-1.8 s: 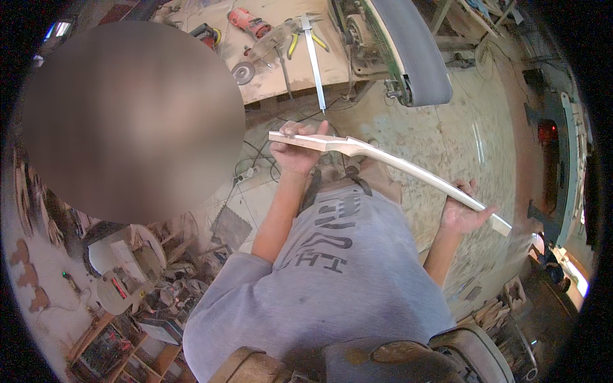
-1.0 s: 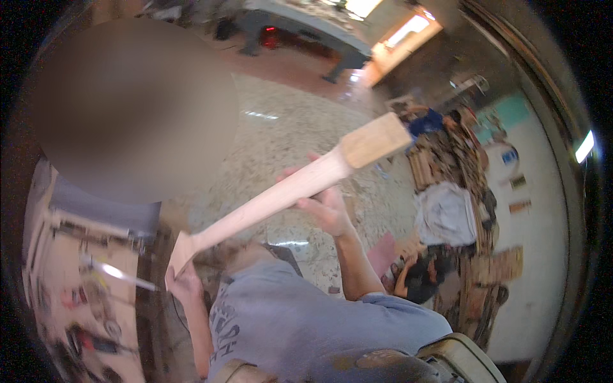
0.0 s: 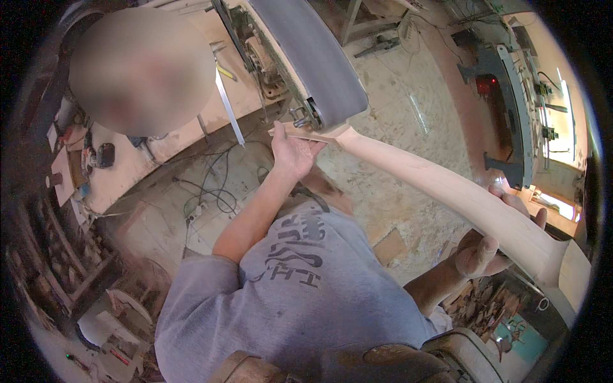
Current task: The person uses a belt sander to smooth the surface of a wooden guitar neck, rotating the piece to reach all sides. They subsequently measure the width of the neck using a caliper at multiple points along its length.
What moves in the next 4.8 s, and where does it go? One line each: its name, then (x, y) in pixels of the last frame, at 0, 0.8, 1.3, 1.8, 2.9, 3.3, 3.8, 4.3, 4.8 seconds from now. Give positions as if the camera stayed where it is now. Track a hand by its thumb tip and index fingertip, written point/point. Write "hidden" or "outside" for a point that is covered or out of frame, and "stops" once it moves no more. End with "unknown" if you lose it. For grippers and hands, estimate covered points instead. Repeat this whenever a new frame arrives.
wooden guitar neck: (407, 168) (404, 144) (405, 145) (411, 141) (411, 133) (408, 131) (411, 134) (409, 129) (410, 123)
left hand: (277, 121)/(310, 115) (286, 122)/(312, 112) (295, 122)/(310, 112) (289, 123)/(314, 113) (289, 122)/(317, 114) (289, 121)/(319, 113) (289, 123)/(317, 114) (292, 121)/(320, 114) (294, 120)/(319, 111)
right hand: (492, 236)/(536, 206) (503, 199)/(550, 132) (491, 190)/(546, 119) (496, 183)/(544, 117) (492, 159)/(538, 106) (487, 152)/(533, 100) (484, 156)/(534, 100) (491, 140)/(533, 87) (502, 136)/(530, 84)

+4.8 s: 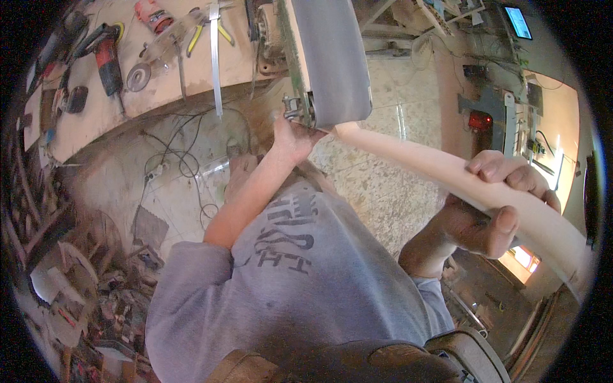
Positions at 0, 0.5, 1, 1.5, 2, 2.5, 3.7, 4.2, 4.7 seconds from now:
wooden guitar neck: (412, 157) (308, 172) (211, 191) (75, 238) (62, 227) (80, 208) (119, 236) stops
metal caliper: (216, 56) (216, 56) (216, 56) (216, 56) (214, 46) (156, 35) (84, 269) (96, 248) (102, 234)
left hand: (283, 106)/(312, 102) (215, 187)/(233, 173) (167, 180)/(175, 180) (64, 227)/(67, 229) (65, 218)/(64, 213) (89, 206)/(79, 210) (129, 236)/(133, 232) (128, 233)/(132, 230) (128, 229)/(133, 232)
right hand: (508, 228)/(553, 191) (401, 165)/(394, 143) (270, 199)/(253, 177) (244, 112)/(251, 102) (228, 74)/(230, 81) (208, 102)/(210, 105) (121, 193)/(104, 170) (135, 179)/(115, 153) (137, 171)/(125, 143)

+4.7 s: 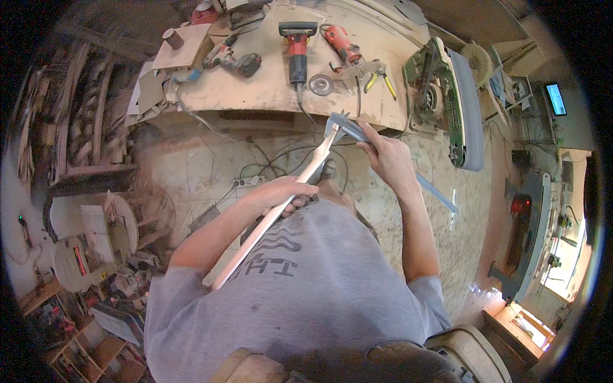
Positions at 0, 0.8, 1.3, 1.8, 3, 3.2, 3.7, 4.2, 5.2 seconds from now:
wooden guitar neck: (290, 191) (296, 193) (307, 179) (313, 179) (318, 174) (318, 173) (317, 173) (308, 158) (284, 119)
metal caliper: (388, 156) (391, 158) (398, 158) (390, 185) (387, 184) (385, 184) (384, 183) (399, 147) (380, 90)
left hand: (317, 188)/(310, 195) (320, 183)/(313, 198) (316, 189)/(299, 178) (310, 193)/(301, 183) (313, 187)/(306, 177) (313, 187)/(306, 176) (311, 186)/(305, 176) (314, 169)/(301, 160) (293, 78)/(285, 78)
right hand: (362, 145)/(363, 120) (363, 150)/(364, 130) (386, 149)/(395, 130) (377, 173)/(385, 154) (371, 168)/(378, 155) (370, 169)/(377, 157) (367, 168)/(374, 156) (398, 128)/(401, 124) (374, 100)/(374, 95)

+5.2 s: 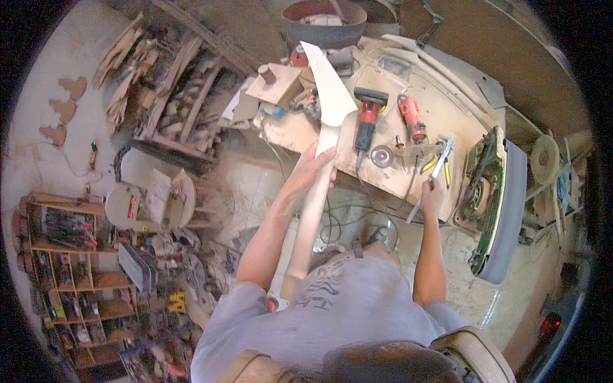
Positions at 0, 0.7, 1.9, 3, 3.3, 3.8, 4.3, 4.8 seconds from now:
wooden guitar neck: (321, 182) (325, 173) (414, 282) (430, 294) (427, 302) (422, 310) (427, 318) (434, 309)
left hand: (335, 151)/(334, 147) (285, 118)/(312, 128) (387, 204)/(389, 207) (398, 218)/(403, 224) (396, 224)/(408, 227) (377, 231)/(399, 237) (378, 239)/(399, 248) (421, 265)/(428, 268)
right hand: (426, 183)/(429, 178) (368, 273)/(379, 261) (455, 340)/(436, 338) (469, 348)/(453, 341) (463, 357)/(460, 340) (459, 358)/(456, 344) (456, 362)/(460, 346) (449, 366)/(469, 353)

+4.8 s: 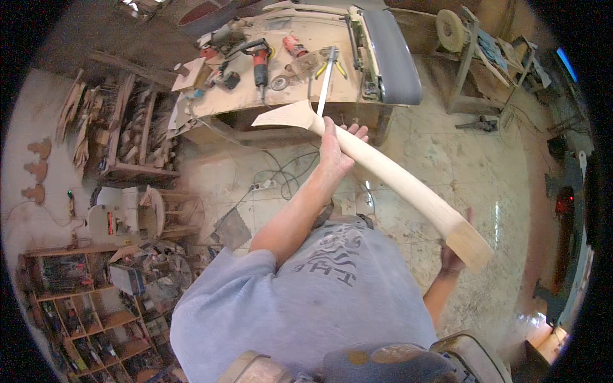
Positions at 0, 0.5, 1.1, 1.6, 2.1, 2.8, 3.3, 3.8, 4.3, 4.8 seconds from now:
wooden guitar neck: (374, 161) (405, 181) (433, 180) (440, 149) (443, 140) (443, 126) (442, 124) (438, 119) stops
left hand: (324, 118)/(343, 126) (385, 143)/(400, 157) (379, 110)/(408, 117) (382, 107)/(396, 102) (379, 117)/(397, 114) (381, 114)/(398, 111) (381, 115)/(396, 114) (383, 113)/(394, 111) (384, 114)/(395, 113) (384, 113)/(399, 111)
right hand: (447, 232)/(466, 212) (408, 227)/(432, 201) (435, 197)/(462, 184) (450, 157)/(476, 141) (451, 126)/(480, 109) (449, 107)/(473, 83) (442, 97)/(471, 78) (433, 95)/(461, 69) (431, 86)/(460, 64) (429, 86)/(455, 59)

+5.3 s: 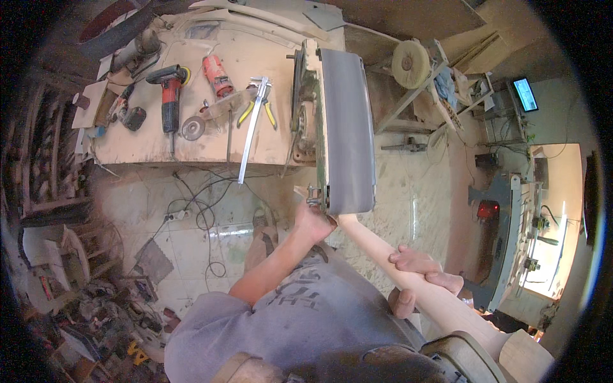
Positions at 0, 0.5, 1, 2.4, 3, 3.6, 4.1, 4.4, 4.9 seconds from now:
wooden guitar neck: (383, 256) (392, 256) (385, 256) (391, 246) (388, 247) (390, 245) stops
right hand: (406, 292)/(438, 274) (408, 291)/(439, 271) (408, 300)/(438, 276) (418, 283)/(452, 255) (412, 286)/(449, 253) (420, 281)/(450, 257) (416, 275)/(449, 254) (414, 274)/(450, 253) (418, 271)/(451, 250)

